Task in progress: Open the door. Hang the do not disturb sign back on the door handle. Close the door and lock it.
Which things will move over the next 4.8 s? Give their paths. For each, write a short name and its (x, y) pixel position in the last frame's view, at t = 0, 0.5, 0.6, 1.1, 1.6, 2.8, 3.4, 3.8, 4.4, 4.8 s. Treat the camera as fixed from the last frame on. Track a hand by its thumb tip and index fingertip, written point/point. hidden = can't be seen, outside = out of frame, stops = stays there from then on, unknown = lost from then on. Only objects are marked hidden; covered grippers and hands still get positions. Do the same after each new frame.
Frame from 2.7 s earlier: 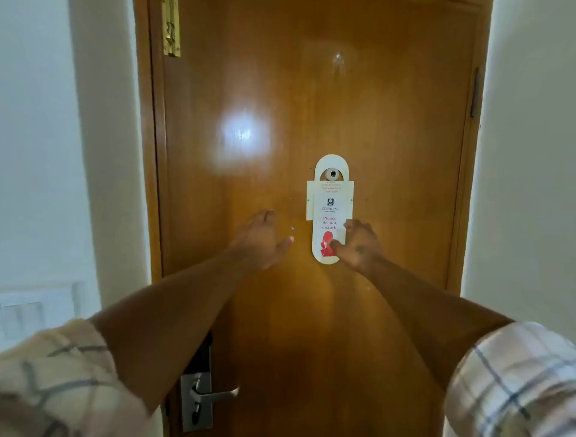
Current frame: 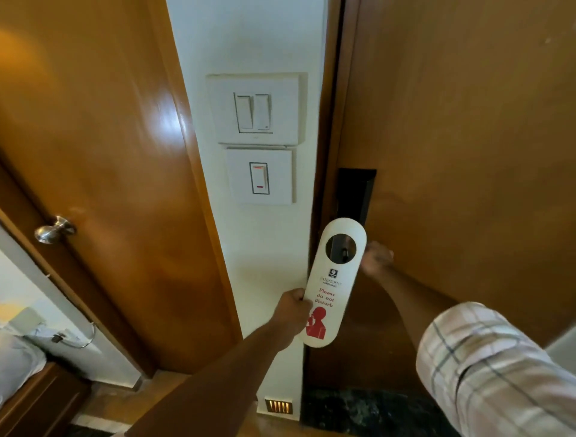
white do not disturb sign: (332, 282) (358, 389) outside outside hidden hidden hidden hidden hidden hidden
wooden door with lever handle: (455, 171) (565, 225) outside outside outside outside outside outside outside outside
left hand: (311, 305)/(319, 297) (331, 420)/(336, 401) outside outside outside outside outside unknown
right hand: (358, 250)/(357, 260) (452, 350)/(436, 366) (513, 405)/(485, 418) unknown

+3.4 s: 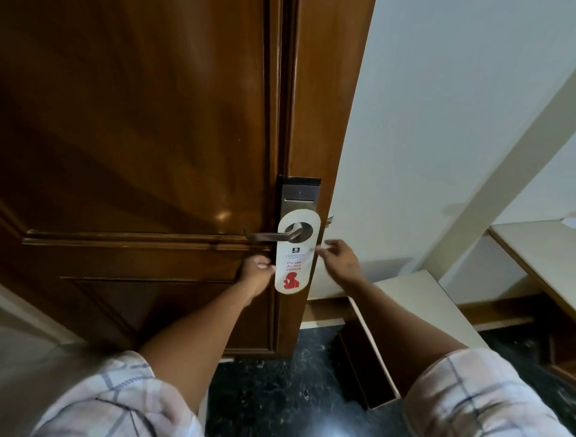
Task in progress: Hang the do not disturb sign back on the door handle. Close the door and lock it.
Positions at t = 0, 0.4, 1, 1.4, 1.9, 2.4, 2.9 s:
wooden door with lever handle: (171, 176) (153, 139) (116, 213) outside outside outside outside
left hand: (272, 270)/(271, 264) (267, 196)/(277, 163) (348, 261)/(295, 200) unknown
right hand: (316, 245)/(323, 243) (342, 161)/(329, 169) (310, 276)/(297, 305) outside unknown

